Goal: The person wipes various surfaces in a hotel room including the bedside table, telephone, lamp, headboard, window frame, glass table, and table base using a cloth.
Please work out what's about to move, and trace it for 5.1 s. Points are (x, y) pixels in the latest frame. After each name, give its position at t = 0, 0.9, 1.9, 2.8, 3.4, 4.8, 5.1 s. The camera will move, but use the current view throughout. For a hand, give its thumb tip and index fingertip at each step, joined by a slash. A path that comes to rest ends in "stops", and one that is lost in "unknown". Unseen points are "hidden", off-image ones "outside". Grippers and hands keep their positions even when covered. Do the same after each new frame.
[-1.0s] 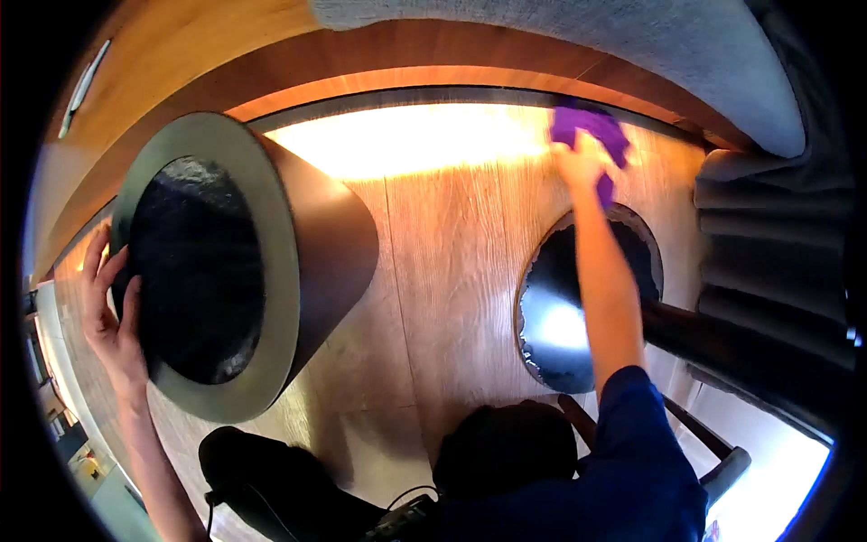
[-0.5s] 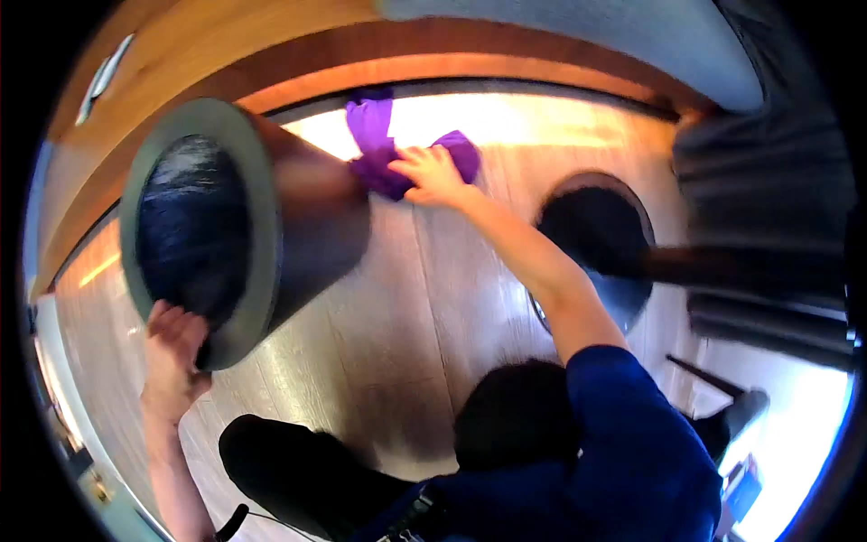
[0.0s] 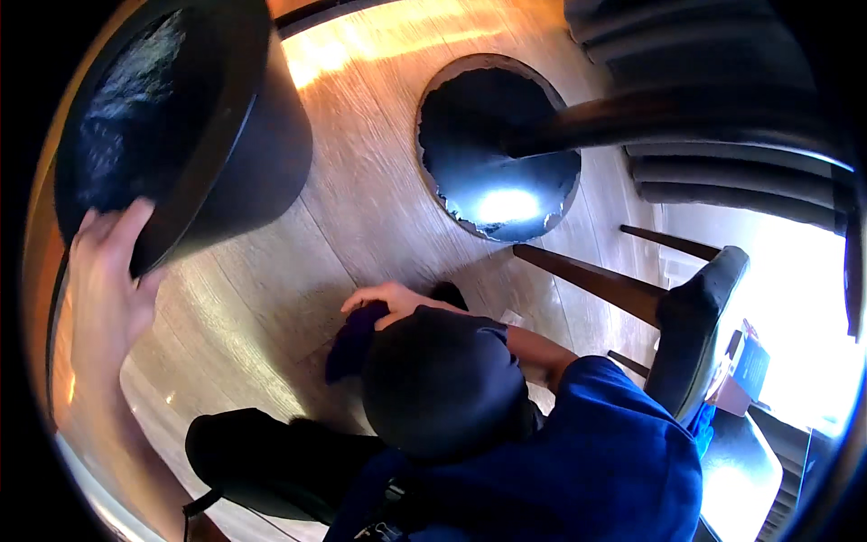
purple cloth: (355, 339) (268, 317) (289, 313) (301, 374) (261, 347) (246, 499) outside
black round trash bin: (183, 129) (234, 125) stops
small white packet: hidden (509, 325) hidden (724, 414) (690, 416) hidden hidden
dark padded chair with wooden legs: (704, 373) (704, 373) (704, 373) (704, 373) (682, 426) (684, 302) (684, 302)
left hand: (146, 264)/(141, 204) (249, 314)/(258, 258) (259, 311)/(274, 267) (303, 370)/(322, 347) (260, 335)/(274, 310) (240, 504)/(210, 479) outside
right hand: (379, 325)/(349, 311) (508, 318)/(524, 304) (529, 347)/(526, 314) (727, 414)/(760, 426) (680, 444)/(697, 450) (415, 461)/(401, 433) (376, 444)/(379, 439)

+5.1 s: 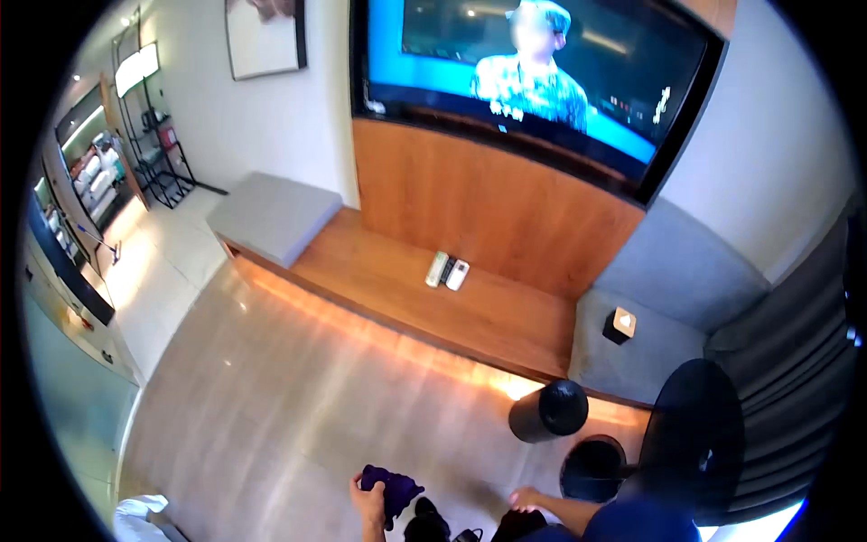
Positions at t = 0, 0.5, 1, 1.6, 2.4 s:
purple cloth: (390, 491) hidden hidden (135, 230) (114, 246)
left hand: (381, 483)/(365, 473) (266, 491)/(264, 496) (171, 372)/(174, 379) (120, 221)/(127, 222) (96, 253)/(98, 265)
right hand: (509, 505)/(508, 506) (470, 439)/(469, 441) (257, 328)/(256, 328) (153, 235)/(155, 208) (120, 231)/(121, 242)

